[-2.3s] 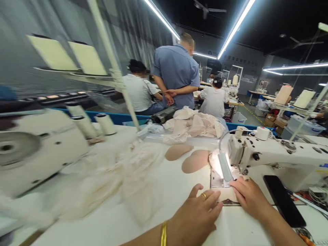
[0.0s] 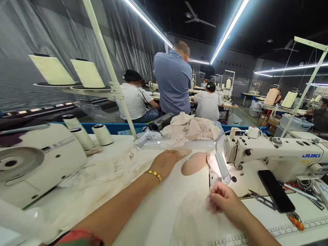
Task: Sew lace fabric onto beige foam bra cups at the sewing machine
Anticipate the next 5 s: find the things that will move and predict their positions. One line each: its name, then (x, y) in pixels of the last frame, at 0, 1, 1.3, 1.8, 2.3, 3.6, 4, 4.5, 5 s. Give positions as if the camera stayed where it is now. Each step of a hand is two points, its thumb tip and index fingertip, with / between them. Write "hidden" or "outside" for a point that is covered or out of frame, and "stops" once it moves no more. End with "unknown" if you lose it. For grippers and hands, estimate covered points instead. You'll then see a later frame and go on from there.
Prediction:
sheer lace piece with beige cup: (197, 215) (200, 229) (205, 179) (207, 181) (209, 184) (210, 178) (209, 178) (203, 170) (205, 206)
left hand: (184, 155)/(183, 158) (203, 214)/(205, 201) (194, 182)/(191, 190) (209, 191)/(206, 200) (210, 192)/(215, 198) (220, 178)/(225, 183) (219, 179)/(224, 185) (209, 175)/(216, 179) (201, 205)/(201, 203)
right hand: (209, 195)/(214, 197) (206, 205)/(211, 207) (223, 189)/(213, 190) (225, 189)/(220, 193) (225, 197)/(219, 201) (229, 186)/(223, 185) (232, 185)/(225, 186) (227, 185)/(223, 184) (214, 216)/(217, 191)

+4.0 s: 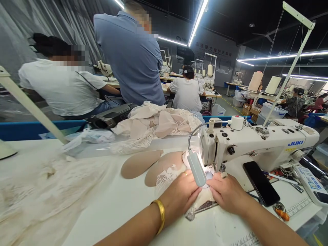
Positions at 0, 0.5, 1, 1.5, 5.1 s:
sheer lace piece with beige cup: (186, 186) (176, 177) (176, 233) (187, 245) (204, 196)
left hand: (199, 185)/(205, 190) (186, 182)/(195, 186) (168, 238)/(172, 228) (178, 233)/(180, 213) unknown
right hand: (215, 187)/(207, 191) (209, 190)/(204, 190) outside/(195, 205) outside/(212, 201) (215, 197)/(215, 206)

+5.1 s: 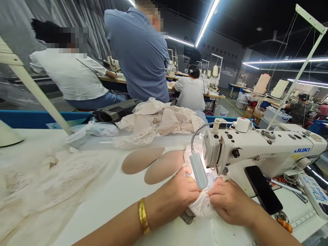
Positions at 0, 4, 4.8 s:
lace-covered beige bra cup piece: (189, 156) (189, 156) (181, 166)
sheer lace piece with beige cup: (204, 198) (201, 195) (189, 165)
right hand: (215, 200)/(214, 210) (217, 193)/(208, 194) (217, 190)/(209, 194)

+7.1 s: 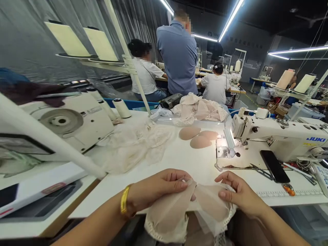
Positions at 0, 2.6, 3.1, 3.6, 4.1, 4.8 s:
lace-covered beige bra cup piece: (168, 215) hidden (150, 188) (155, 191) (157, 189) (158, 189)
sewn lace bra with foam cups: (213, 111) (201, 108) (183, 178) (192, 170) (188, 173) (189, 174)
right hand: (220, 194)/(217, 184) (200, 101)/(198, 100) (187, 141)/(188, 145) (197, 171)/(207, 170) (195, 173)/(202, 174) (199, 172)/(202, 174)

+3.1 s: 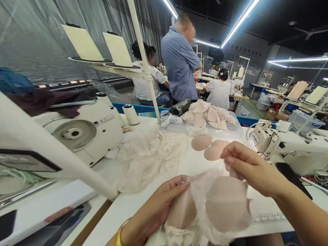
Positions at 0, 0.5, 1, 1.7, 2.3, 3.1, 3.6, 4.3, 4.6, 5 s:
lace-covered beige bra cup piece: (182, 210) (187, 214) (188, 212) (189, 211) (190, 214) (190, 212) (193, 226) (204, 239) outside outside
sheer lace piece with beige cup: hidden hidden hidden hidden (232, 229) (221, 208) (222, 223) (231, 239) (234, 240) (238, 238)
sewn lace bra with foam cups: (225, 202) (218, 185) (211, 187) (211, 188) (230, 189) stops
left hand: (194, 183)/(196, 184) (197, 187)/(199, 186) (195, 184)/(195, 181) (196, 183)/(193, 182) (198, 183)/(199, 187) (207, 197)/(200, 178) (207, 231)/(205, 188) (215, 238)/(211, 197) (217, 241)/(213, 199) outside/(217, 201)
right hand: (225, 158)/(223, 161) (226, 187)/(233, 186) (219, 188)/(224, 189) (224, 187)/(225, 188) (228, 224)/(210, 216) (216, 173)/(217, 170) (227, 222)/(221, 200) (235, 243)/(223, 226) (235, 236)/(229, 216) (240, 231)/(231, 212)

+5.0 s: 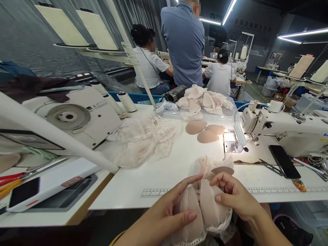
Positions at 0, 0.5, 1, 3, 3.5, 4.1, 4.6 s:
sheer cream lace fabric piece: hidden hidden (164, 138) (164, 138) (177, 151) (193, 166) (205, 179)
dark metal thread snips: (271, 167) (271, 167) (271, 167) (271, 167) (271, 167) (244, 168) (216, 171)

